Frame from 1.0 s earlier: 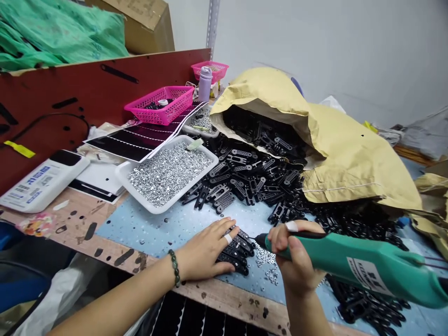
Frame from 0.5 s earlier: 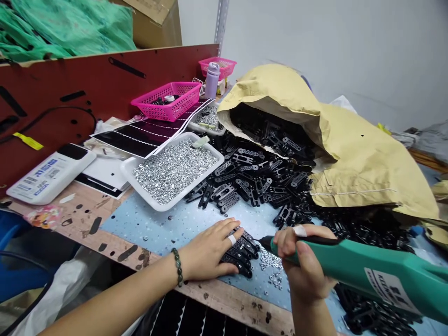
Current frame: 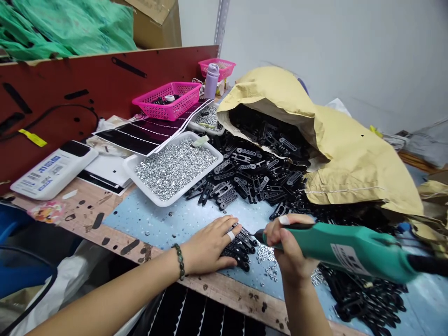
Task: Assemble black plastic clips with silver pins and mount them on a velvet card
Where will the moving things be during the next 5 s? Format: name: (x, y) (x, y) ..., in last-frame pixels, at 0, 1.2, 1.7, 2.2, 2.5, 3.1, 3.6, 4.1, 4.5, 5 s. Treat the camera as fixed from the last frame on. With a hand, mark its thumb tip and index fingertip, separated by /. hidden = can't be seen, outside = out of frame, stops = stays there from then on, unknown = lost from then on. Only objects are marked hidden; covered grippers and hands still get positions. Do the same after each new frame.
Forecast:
green electric screwdriver: (339, 248) (378, 303) (370, 295) (362, 287) (358, 282) (341, 283) (348, 289) outside outside (430, 332)
sheet of black velvet strips: (199, 315) (199, 315) (199, 315) (199, 315) (199, 315) (199, 315) (199, 315) (199, 315) (199, 315) (205, 330)
left hand: (236, 264)/(243, 226) (238, 267)/(245, 229) (238, 267)/(244, 229) (239, 269)/(244, 229) (239, 268)/(244, 229) (239, 267)/(244, 230) (238, 266)/(244, 230) (238, 265)/(243, 231) (251, 284)/(260, 248) outside/(256, 311)
right hand: (282, 231)/(287, 225) (290, 268)/(289, 257) unknown

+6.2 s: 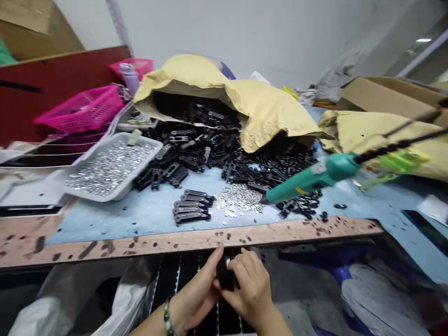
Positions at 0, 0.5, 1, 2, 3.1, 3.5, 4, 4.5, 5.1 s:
bunch of black plastic clips: (193, 206) (193, 206) (193, 206) (191, 206) (186, 213) stops
bunch of black adhesive strips: (225, 272) (173, 249) (169, 239) (173, 235) (163, 242) (158, 241) (159, 241) (161, 238) (164, 237)
left hand: (224, 251)/(246, 271) (181, 244)/(189, 230) (161, 238)/(179, 221) (166, 230)/(183, 216) (158, 241)/(174, 222) (164, 231)/(176, 221) (164, 229)/(174, 214) (165, 228)/(176, 213) (168, 227)/(178, 212)
right hand: (225, 275)/(229, 269) (199, 236)/(199, 241) (190, 208)/(196, 220) (191, 206)/(202, 205) (183, 212)/(181, 216) (180, 218)/(180, 208) (186, 207)/(187, 209) (184, 206)/(186, 209) (189, 209)/(191, 208)

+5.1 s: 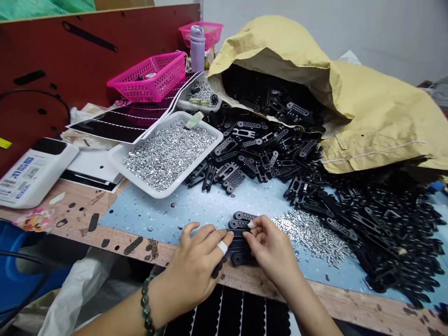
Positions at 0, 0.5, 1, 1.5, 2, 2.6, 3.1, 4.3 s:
bunch of black plastic clips: (242, 239) (245, 237) (245, 237) (247, 239) (248, 239) (250, 240) (251, 231) (252, 238)
bunch of black adhesive strips: (218, 268) (213, 245) (203, 243) (224, 255) (228, 252) (227, 253) (223, 227) (234, 241)
left hand: (222, 254)/(236, 236) (218, 240)/(237, 223) (212, 235)/(228, 212) (220, 248)/(240, 228) (231, 246)/(246, 225) (232, 245)/(246, 226) (222, 227)/(244, 205) (238, 232)/(251, 215)
right hand: (246, 231)/(248, 230) (246, 248)/(236, 245) (261, 234)/(256, 229) (253, 221)/(251, 223) (253, 221)/(258, 219) (254, 222)/(259, 217) (249, 236)/(237, 230) (258, 211)/(253, 215)

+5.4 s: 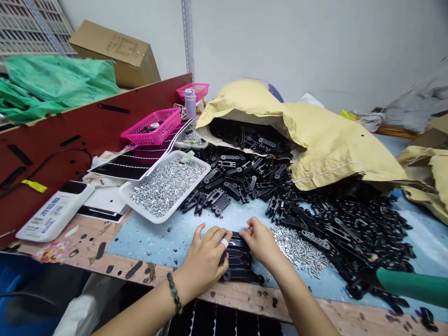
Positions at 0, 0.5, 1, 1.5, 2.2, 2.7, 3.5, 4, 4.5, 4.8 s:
bunch of black plastic clips: (239, 259) (239, 266) (239, 266) (234, 253) (238, 256) (237, 254) (238, 265) (229, 264) (219, 265) (219, 265)
bunch of black adhesive strips: (223, 259) (207, 262) (207, 266) hidden hidden hidden (220, 250) (182, 241) (206, 270) (254, 253)
left hand: (229, 251)/(236, 234) (199, 233)/(244, 235) (228, 276)/(230, 224) (233, 268)/(236, 224) (238, 281)/(233, 225) (231, 268)/(235, 233) (236, 263)/(239, 263) (198, 239)/(201, 231) (214, 293)/(236, 281) (213, 239)/(221, 217)
right hand: (242, 231)/(245, 228) (254, 243)/(249, 241) (266, 275)/(264, 260) (237, 259)/(240, 233) (256, 262)/(261, 238) (234, 281)/(233, 254) (268, 265)/(261, 232) (239, 233)/(236, 245) (219, 271)/(208, 252) (264, 260)/(266, 249)

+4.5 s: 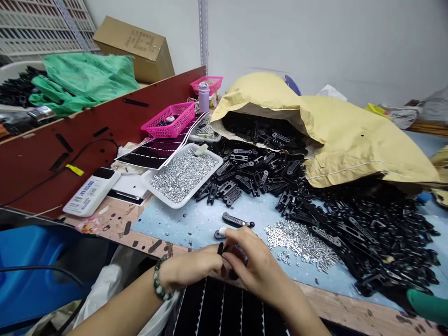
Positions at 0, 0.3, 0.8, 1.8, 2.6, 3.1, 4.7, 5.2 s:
bunch of black plastic clips: (234, 238) (234, 238) (244, 247) (239, 244) stops
bunch of black adhesive strips: (221, 250) (265, 241) (254, 257) (246, 262) (243, 255) hidden hidden hidden
left hand: (227, 270)/(247, 263) (226, 225)/(234, 206) (238, 276)/(239, 237) (238, 308)/(246, 278) (234, 287)/(243, 260) (203, 229)/(247, 236) (124, 191)/(137, 186) (116, 170)/(141, 169)
right hand: (233, 253)/(223, 235) (275, 248)/(277, 237) (262, 253)/(263, 253) (248, 276)/(247, 260) (251, 247)/(249, 251) (259, 252)/(258, 247) unknown

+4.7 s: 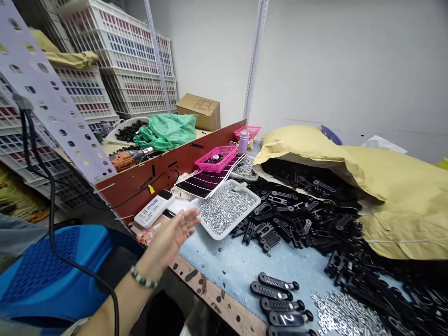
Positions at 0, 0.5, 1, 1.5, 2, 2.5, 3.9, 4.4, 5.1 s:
short row of black adhesive strips: hidden hidden hidden hidden hidden hidden outside (299, 327) (278, 300)
left hand: (185, 211)/(193, 209) (181, 192)/(196, 195) (238, 274)/(255, 276) outside outside outside outside (265, 333)/(278, 306) (269, 333)/(277, 308)

